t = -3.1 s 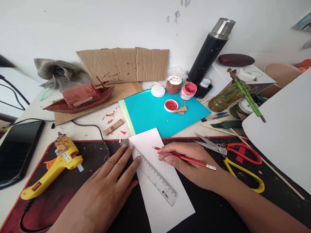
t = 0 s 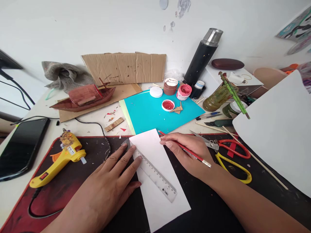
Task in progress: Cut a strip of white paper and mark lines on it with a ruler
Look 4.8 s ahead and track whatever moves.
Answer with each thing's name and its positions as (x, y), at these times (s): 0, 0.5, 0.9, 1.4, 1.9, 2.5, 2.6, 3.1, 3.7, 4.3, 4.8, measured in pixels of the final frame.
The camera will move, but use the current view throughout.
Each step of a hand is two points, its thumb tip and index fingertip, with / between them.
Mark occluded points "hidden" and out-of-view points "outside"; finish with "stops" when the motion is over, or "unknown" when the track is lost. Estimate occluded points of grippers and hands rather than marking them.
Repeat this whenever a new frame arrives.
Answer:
red pencil: (185, 149) (177, 157) stops
right hand: (166, 141)/(159, 143) (158, 155)/(153, 155) stops

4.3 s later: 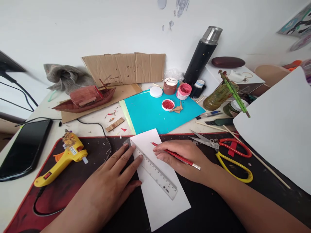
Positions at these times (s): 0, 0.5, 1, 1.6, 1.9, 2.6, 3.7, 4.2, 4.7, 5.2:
red pencil: (176, 155) (175, 155) (175, 155) (176, 155) (176, 155) (175, 154) (175, 151) (167, 143) (173, 134) (169, 136)
right hand: (157, 155)/(152, 153) (157, 154)/(152, 153) (157, 154)/(152, 154) (157, 154)/(152, 153) (157, 154)/(152, 153) (157, 154)/(152, 153) (157, 149)/(153, 153) (145, 138)/(140, 140) (160, 126)/(153, 140) (159, 126)/(153, 141)

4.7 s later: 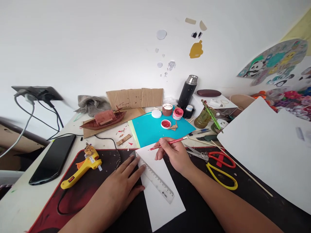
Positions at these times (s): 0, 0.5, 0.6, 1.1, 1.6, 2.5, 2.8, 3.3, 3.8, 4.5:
red pencil: (168, 144) (165, 145) (165, 146) (163, 146) (157, 148) (151, 148) stops
right hand: (159, 137)/(154, 149) (158, 137)/(154, 150) (157, 139)/(153, 150) (155, 140)/(153, 149) (148, 143)/(146, 152) (143, 145)/(143, 154) stops

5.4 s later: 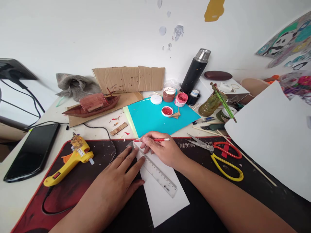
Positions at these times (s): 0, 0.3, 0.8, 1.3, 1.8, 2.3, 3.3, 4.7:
clear plastic ruler: (152, 170) (152, 170) (152, 170) (152, 170) (152, 170) (152, 170) (150, 182) (154, 186)
red pencil: (151, 140) (151, 140) (153, 141) (158, 143) (162, 144) (163, 145) (162, 139) (163, 137)
left hand: (142, 179)/(145, 158) (143, 179)/(145, 158) (142, 180)/(145, 158) (142, 180)/(144, 158) (143, 179)/(144, 158) (143, 180)/(144, 158) (142, 180)/(142, 163) (151, 191)/(158, 176)
right hand: (141, 136)/(142, 145) (141, 137)/(142, 146) (143, 137)/(145, 147) (149, 138)/(154, 151) (151, 136)/(154, 149) (152, 135)/(155, 149) (154, 133)/(148, 140) (158, 129)/(149, 137)

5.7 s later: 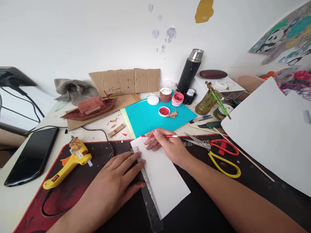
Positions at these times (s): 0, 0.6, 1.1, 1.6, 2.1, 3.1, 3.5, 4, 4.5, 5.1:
clear plastic ruler: (146, 186) (144, 184) (147, 186) (145, 181) (147, 183) (147, 183) (145, 179) (144, 177) stops
left hand: (143, 180)/(146, 162) (146, 182)/(147, 159) (149, 185)/(148, 160) (146, 179)/(147, 157) (148, 180)/(146, 159) (148, 179)/(147, 159) (145, 175)/(146, 154) (146, 175)/(146, 153) (143, 175)/(144, 151) (144, 176)/(145, 149)

